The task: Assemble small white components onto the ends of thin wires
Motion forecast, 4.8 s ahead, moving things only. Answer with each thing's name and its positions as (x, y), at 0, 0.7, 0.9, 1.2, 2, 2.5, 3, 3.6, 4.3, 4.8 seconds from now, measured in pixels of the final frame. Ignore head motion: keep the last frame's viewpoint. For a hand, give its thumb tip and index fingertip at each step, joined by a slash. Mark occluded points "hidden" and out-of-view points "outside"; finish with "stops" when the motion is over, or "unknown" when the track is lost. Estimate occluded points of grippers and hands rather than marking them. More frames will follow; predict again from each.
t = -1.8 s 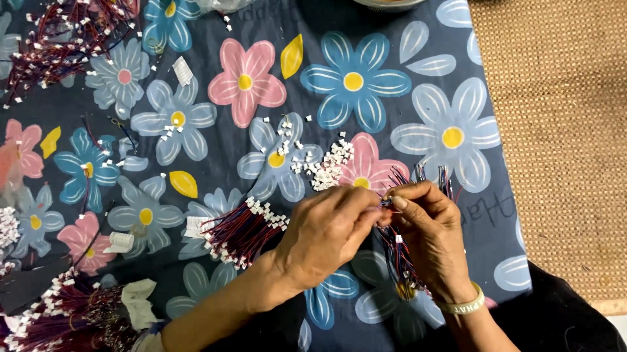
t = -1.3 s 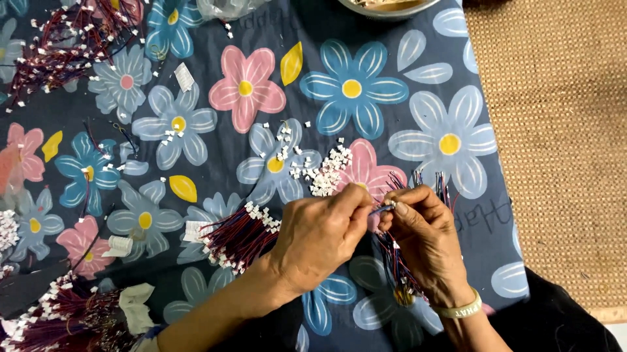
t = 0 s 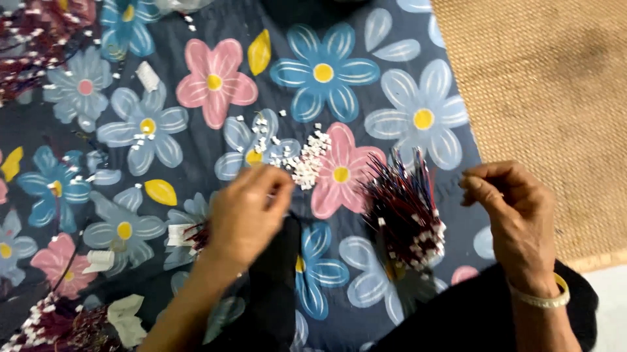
thin red and blue wire set: hidden hidden hidden hidden (283, 158) (270, 162) (270, 191) (263, 205) (281, 189) (305, 187)
small white connector: hidden hidden hidden hidden hidden hidden hidden hidden (313, 170) (316, 184)
left hand: (284, 186)/(282, 189) (220, 213)/(221, 215) (221, 214)/(221, 216) (221, 214)/(217, 216) (271, 178)/(277, 180) (276, 182)/(274, 189) (261, 171)/(263, 175) (270, 171)/(272, 173) (277, 184)/(278, 187) (297, 196)/(295, 196)
right hand: (464, 183)/(463, 179) (374, 230)/(378, 222) (374, 228)/(379, 224) (413, 207)/(417, 209) (301, 178)/(301, 188) (284, 196)/(291, 195) (279, 220)/(284, 218) (327, 172)/(329, 163) (313, 158)/(320, 157) (324, 178)/(321, 178)

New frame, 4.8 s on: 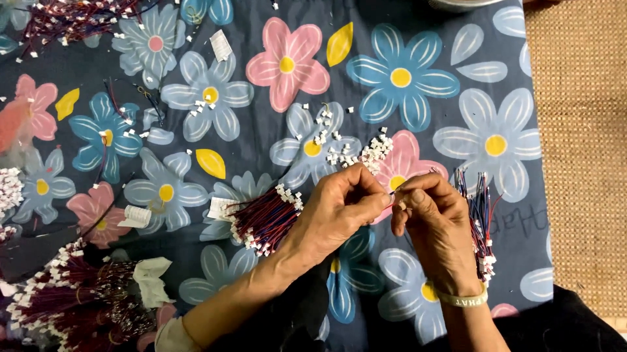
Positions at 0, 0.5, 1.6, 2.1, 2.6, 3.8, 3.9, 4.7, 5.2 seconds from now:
thin red and blue wire set: (390, 196) (406, 208) (415, 208) (415, 211) (417, 217) (416, 207) (416, 209) (413, 218) (408, 221)
small white connector: (399, 195) (413, 199) (424, 200) (424, 203) (423, 208) (423, 202) (424, 204) (421, 210) (418, 211)
left hand: (385, 203)/(381, 203) (406, 200)/(402, 206) (417, 208)/(412, 210) (417, 212)/(414, 216) (413, 214)/(409, 215) (412, 205)/(409, 205) (410, 203)/(408, 206) (409, 213)/(398, 215) (408, 220)/(401, 224)
right hand: (411, 190)/(405, 189) (423, 198)/(418, 197) (434, 195)/(426, 194) (434, 196)/(425, 196) (430, 200)/(425, 200) (427, 202)/(425, 201) (428, 204)/(426, 201) (427, 209)/(426, 207) (422, 211)/(422, 209)

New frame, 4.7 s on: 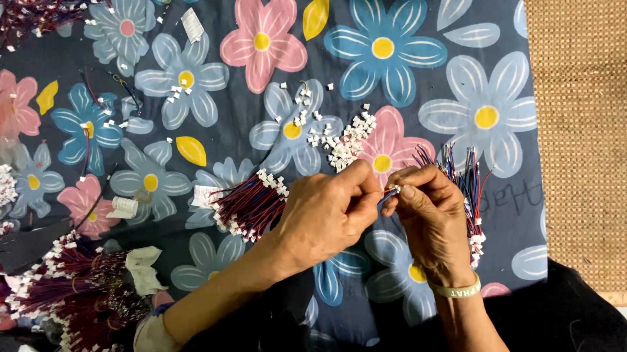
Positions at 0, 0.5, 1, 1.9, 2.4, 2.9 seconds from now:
thin red and blue wire set: (385, 198) (380, 201) (372, 201) hidden hidden hidden
small white connector: (397, 189) (392, 190) (381, 195) hidden hidden hidden
left hand: (378, 193)/(367, 195) (378, 200)/(371, 204) (367, 198)/(359, 203) (267, 180)/(260, 185) (258, 185)/(254, 189) (277, 180)/(276, 177)
right hand: (402, 188)/(402, 185) (397, 189)/(397, 188) (386, 193)/(385, 193) (487, 232)/(487, 227) (460, 222)/(471, 220) (458, 241)/(455, 222)

